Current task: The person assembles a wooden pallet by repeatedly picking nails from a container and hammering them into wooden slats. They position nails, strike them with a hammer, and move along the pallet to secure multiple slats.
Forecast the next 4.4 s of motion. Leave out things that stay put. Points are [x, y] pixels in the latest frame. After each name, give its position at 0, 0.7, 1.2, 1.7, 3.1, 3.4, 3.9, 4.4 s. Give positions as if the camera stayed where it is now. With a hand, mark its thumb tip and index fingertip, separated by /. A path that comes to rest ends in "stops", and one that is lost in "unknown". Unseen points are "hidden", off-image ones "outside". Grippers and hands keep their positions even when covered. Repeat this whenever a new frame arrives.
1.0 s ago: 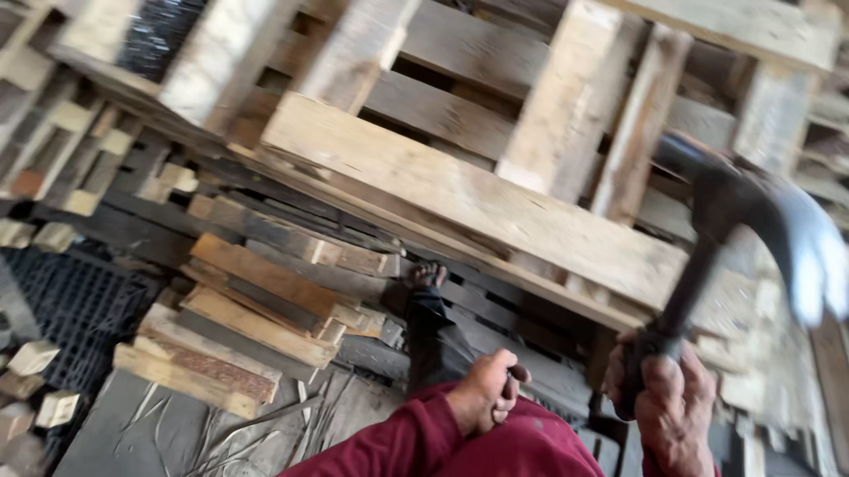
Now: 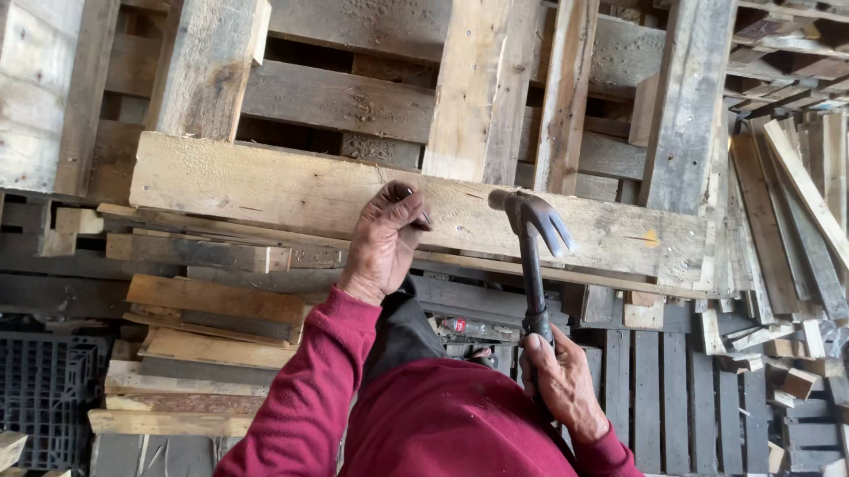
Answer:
claw hammer: [532, 272] [517, 270] [506, 251] [506, 245] [529, 239] [457, 145] [338, 139] outside
small bunch of nails: [419, 216] [419, 173] [406, 172] [353, 106] [286, 195] [229, 178] [135, 150] hidden
left hand: [413, 200]/[414, 198] [435, 177]/[434, 175] [447, 188]/[444, 180] [352, 121]/[351, 102] [317, 172]/[319, 166] [165, 177]/[158, 158] [150, 127]/[146, 121] [92, 142]/[82, 138]
right hand: [533, 337]/[525, 347] [521, 316]/[519, 328] [522, 307]/[517, 316] [525, 282]/[515, 313] [528, 297]/[514, 303] [472, 229]/[468, 230] [365, 192]/[381, 201] outside/[214, 26]

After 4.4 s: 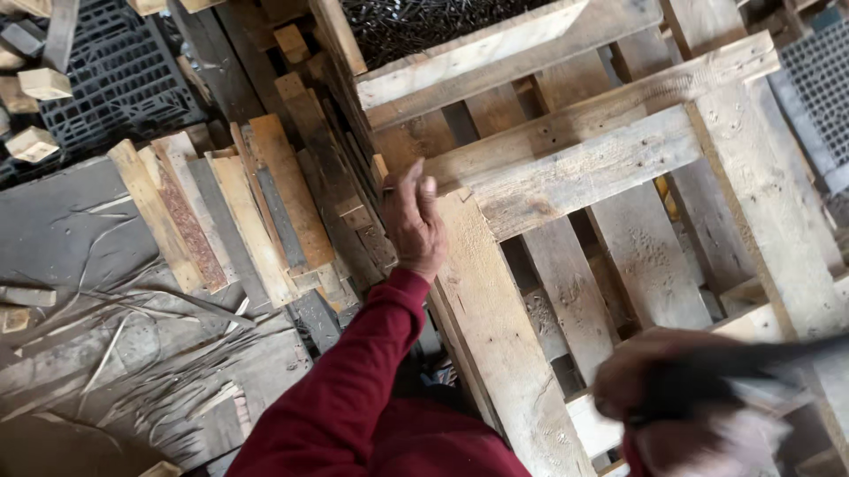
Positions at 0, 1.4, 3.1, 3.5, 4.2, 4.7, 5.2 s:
claw hammer: [783, 358] [635, 204] [490, 335] [476, 326] [500, 285] [516, 311] [516, 320]
small bunch of nails: hidden hidden hidden hidden [388, 121] [440, 197] [445, 216]
left hand: [427, 181]/[421, 164] [393, 169]/[396, 179] [384, 32]/[387, 43] [371, 16]/[370, 17] [398, 117]/[401, 120] [447, 201]/[448, 197] [451, 219]/[453, 210]
right hand: [700, 406]/[642, 371] [647, 273]/[610, 286] [498, 361]/[511, 361] [495, 372]/[506, 367] [521, 353]/[515, 356] [518, 382]/[518, 387] [523, 389]/[518, 395]

